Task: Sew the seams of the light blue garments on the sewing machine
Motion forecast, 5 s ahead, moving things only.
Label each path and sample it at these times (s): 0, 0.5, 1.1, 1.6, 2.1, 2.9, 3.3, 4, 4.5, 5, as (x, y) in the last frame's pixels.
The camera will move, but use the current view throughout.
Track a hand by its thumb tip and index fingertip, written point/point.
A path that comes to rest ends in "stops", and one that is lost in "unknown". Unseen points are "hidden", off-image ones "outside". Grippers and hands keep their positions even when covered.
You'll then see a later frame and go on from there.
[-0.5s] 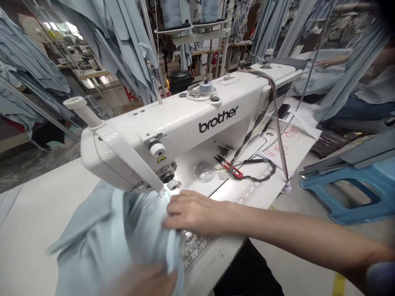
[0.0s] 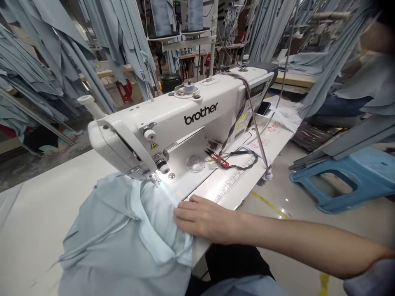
light blue shirt: (123, 243) (109, 224) (101, 211) (92, 204) (112, 225) (102, 219) (91, 209) (110, 214) stops
right hand: (185, 224)/(183, 228) (190, 234)/(184, 230) (187, 215)/(182, 214) (171, 204)/(174, 208) (187, 235)/(183, 233) (193, 225)/(187, 223) (177, 205)/(177, 207) (189, 229)/(182, 224) (191, 222)/(186, 222) (190, 221)/(186, 223)

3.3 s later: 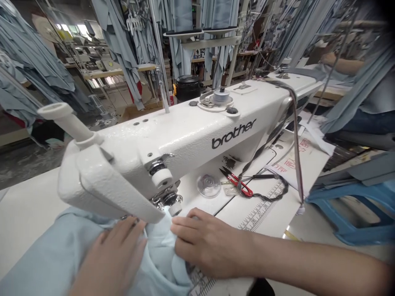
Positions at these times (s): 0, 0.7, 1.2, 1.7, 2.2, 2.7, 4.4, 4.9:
light blue shirt: (71, 251) (93, 268) (95, 266) (94, 266) (95, 264) (91, 266) (80, 249) (100, 273)
left hand: (147, 245)/(151, 226) (171, 250)/(171, 224) (170, 270)/(174, 236) (172, 265)/(176, 233) (167, 278)/(170, 238) (166, 278)/(169, 239) (140, 257)/(152, 232) (175, 295)/(176, 250)
right hand: (186, 249)/(185, 250) outside/(193, 282) (207, 286)/(198, 281) (206, 283)/(198, 281) (209, 282)/(199, 272) (211, 284)/(200, 274) (182, 240)/(175, 235) outside/(192, 293)

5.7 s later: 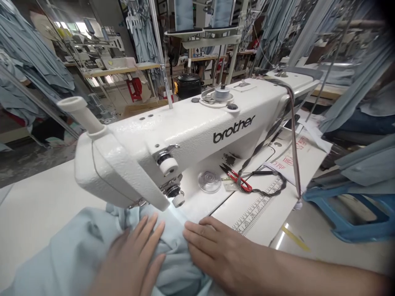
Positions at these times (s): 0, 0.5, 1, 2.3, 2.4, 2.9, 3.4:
light blue shirt: (93, 251) (78, 240) (106, 267) (85, 244) (92, 244) (86, 241) (83, 241)
left hand: (161, 254)/(164, 225) (143, 242)/(149, 220) unknown
right hand: (201, 262)/(188, 249) (183, 235)/(184, 238) (199, 288)/(194, 276) (184, 239)/(179, 232) (190, 241)/(179, 231) (183, 226)/(176, 226) (179, 221)/(166, 217)

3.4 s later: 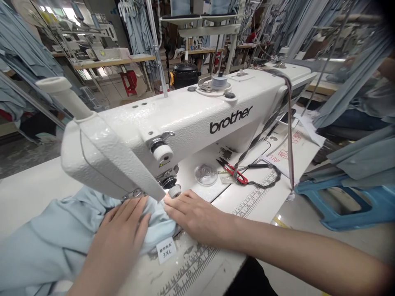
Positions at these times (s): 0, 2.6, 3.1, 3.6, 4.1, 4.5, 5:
light blue shirt: hidden hidden hidden outside (77, 274) (67, 256) (135, 257)

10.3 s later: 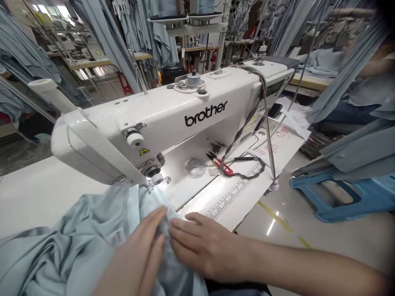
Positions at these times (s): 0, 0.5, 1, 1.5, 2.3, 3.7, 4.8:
light blue shirt: (93, 247) (88, 237) (83, 227) (86, 232) (81, 230) (83, 219) (88, 242)
left hand: (164, 246)/(167, 213) (164, 250)/(167, 217) (141, 218)/(147, 197) (157, 231)/(160, 209) (157, 235)/(157, 207) (145, 227)/(150, 206) (153, 244)/(156, 212)
right hand: (182, 255)/(175, 246) (191, 249)/(178, 235) (171, 224)/(165, 215) (175, 231)/(167, 223) (180, 229)/(174, 224) (166, 210)/(170, 216) (176, 248)/(168, 239)

